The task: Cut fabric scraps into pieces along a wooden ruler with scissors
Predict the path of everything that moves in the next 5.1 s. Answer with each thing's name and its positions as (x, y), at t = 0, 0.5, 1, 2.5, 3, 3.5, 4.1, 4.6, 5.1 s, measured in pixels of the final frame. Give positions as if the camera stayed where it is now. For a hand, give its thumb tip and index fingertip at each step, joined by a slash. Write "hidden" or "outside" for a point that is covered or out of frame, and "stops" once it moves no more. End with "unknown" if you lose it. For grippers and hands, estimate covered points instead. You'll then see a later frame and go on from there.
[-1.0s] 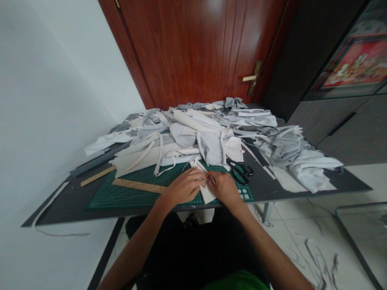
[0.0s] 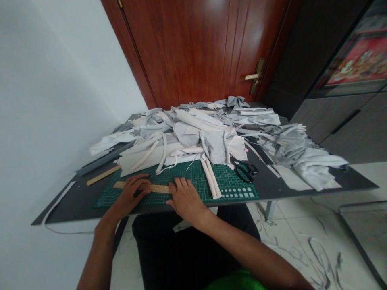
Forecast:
wide wooden ruler: (147, 188) (169, 181) (246, 183) (247, 182) (263, 176) (249, 178) (244, 176) (243, 172) (246, 171)
left hand: (150, 189)/(150, 185) (149, 188)/(150, 186) (210, 191)/(219, 187) (206, 191)/(214, 188) (200, 191)/(201, 187) (197, 191)/(195, 188) (197, 191)/(198, 181) (202, 187)/(207, 178) (201, 185)/(204, 181)
right hand: (168, 199)/(170, 185) (200, 187)/(198, 187) (273, 192)/(267, 189) (281, 184)/(259, 180) (270, 182)/(255, 173) (255, 181)/(243, 175) (248, 178)/(236, 174) (247, 173)/(236, 170) (243, 208)/(234, 206)

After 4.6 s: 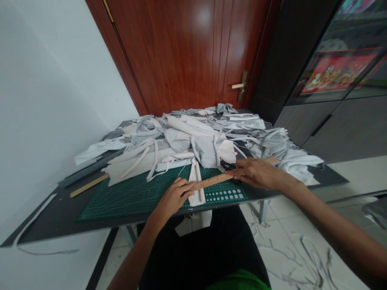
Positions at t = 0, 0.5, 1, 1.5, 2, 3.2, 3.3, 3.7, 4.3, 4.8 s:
small off-white fabric piece: (196, 182) (196, 182) (196, 183) (204, 187) (204, 188) (196, 188) stops
wide wooden ruler: (231, 175) (234, 174) (232, 169) (235, 169) (176, 139) (236, 173) (231, 163) (192, 141) (231, 175) (227, 170)
left hand: (194, 192)/(198, 183) (192, 190)/(196, 186) (191, 189)/(195, 185) (192, 189)/(195, 186) (201, 184)/(203, 180) (191, 188)/(194, 182) stops
right hand: (236, 176)/(225, 174) (233, 209)/(225, 208) (205, 196)/(197, 193) (207, 196)/(197, 193) (206, 201)/(197, 195) (195, 206)/(187, 194) (195, 207)/(187, 195) (197, 205)/(189, 197) (198, 203)/(188, 197) (201, 199)/(193, 194)

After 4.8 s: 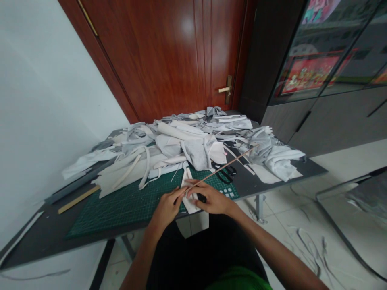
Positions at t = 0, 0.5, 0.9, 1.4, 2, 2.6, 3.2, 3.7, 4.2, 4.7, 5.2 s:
wide wooden ruler: (218, 171) (208, 160) (212, 154) (219, 159) (214, 162) (219, 166) (216, 167) (224, 177) (226, 182) (226, 182) (227, 188)
left hand: (183, 194)/(190, 188) (184, 196)/(188, 188) (185, 199)/(188, 185) (183, 203)/(188, 185) (187, 197)/(188, 186) (186, 198)/(190, 186) (188, 197)/(189, 186) (185, 195)/(190, 187) stops
right hand: (193, 202)/(185, 198) (189, 183)/(188, 184) (188, 186)/(190, 189) (189, 188)/(191, 197) (190, 186)/(190, 192) (192, 186)/(190, 190) (188, 189)/(186, 192) (190, 202)/(186, 208) (203, 205)/(191, 199) (210, 199)/(201, 194) (218, 200)/(205, 196)

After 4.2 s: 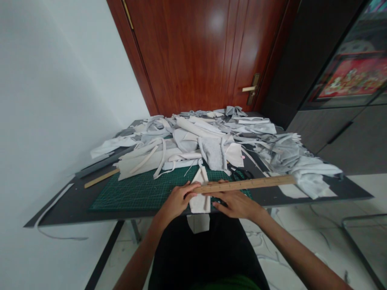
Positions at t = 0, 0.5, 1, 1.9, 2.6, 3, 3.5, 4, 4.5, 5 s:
small off-white fabric piece: (200, 192) (204, 192) (203, 193) (204, 193) (207, 191) (208, 190) (208, 192) (205, 193) (199, 195) (190, 196)
wide wooden ruler: (242, 185) (241, 186) (242, 192) (243, 197) (241, 195) (239, 196) (236, 195) (232, 193) (224, 193) (216, 193)
left hand: (197, 192)/(202, 186) (196, 192)/(202, 186) (196, 193)/(203, 185) (196, 200)/(211, 189) (196, 198)/(209, 187) (195, 200)/(209, 188) (196, 194)/(204, 189) (188, 202)/(199, 196) (189, 208)/(190, 208) (177, 210)/(184, 209)
right hand: (214, 205)/(203, 196) (222, 200)/(214, 193) (230, 202)/(217, 196) (234, 219)/(222, 197) (228, 215)/(220, 196) (214, 228)/(218, 229) (225, 198)/(218, 193) (225, 195)/(218, 192) (222, 196)/(210, 193) (214, 196)/(203, 193)

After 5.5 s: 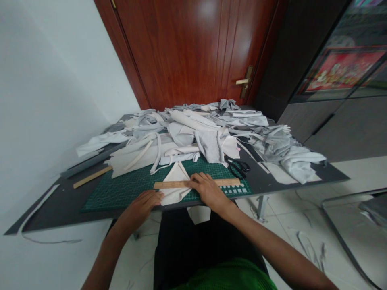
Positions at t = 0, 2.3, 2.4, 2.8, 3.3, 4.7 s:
small off-white fabric piece: (176, 187) (161, 187) stops
wide wooden ruler: (197, 184) (193, 178) stops
small pink tailor's chalk: (239, 149) (238, 148) (231, 151) (186, 174) (158, 182) (168, 182)
left hand: (154, 203)/(161, 206) (163, 180)/(171, 179) (162, 181)/(169, 179) (158, 182)/(164, 178) (157, 182)/(164, 176) (153, 184)/(167, 181)
right hand: (196, 186)/(185, 185) (238, 150)/(236, 151) unknown

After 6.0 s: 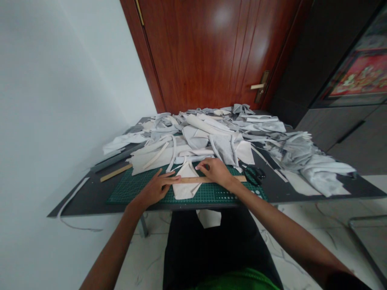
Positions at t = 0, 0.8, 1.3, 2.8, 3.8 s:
black scissors: (252, 173) (252, 173) (252, 174) (296, 196) (239, 180)
left hand: (168, 184)/(181, 180) (182, 185)/(189, 184) (195, 189)/(190, 186) (199, 189)/(192, 184) (199, 190)/(192, 185)
right hand: (198, 168)/(198, 170) (261, 174)/(262, 170) (253, 174)/(256, 171) (284, 202)/(294, 212) (243, 182)/(257, 187)

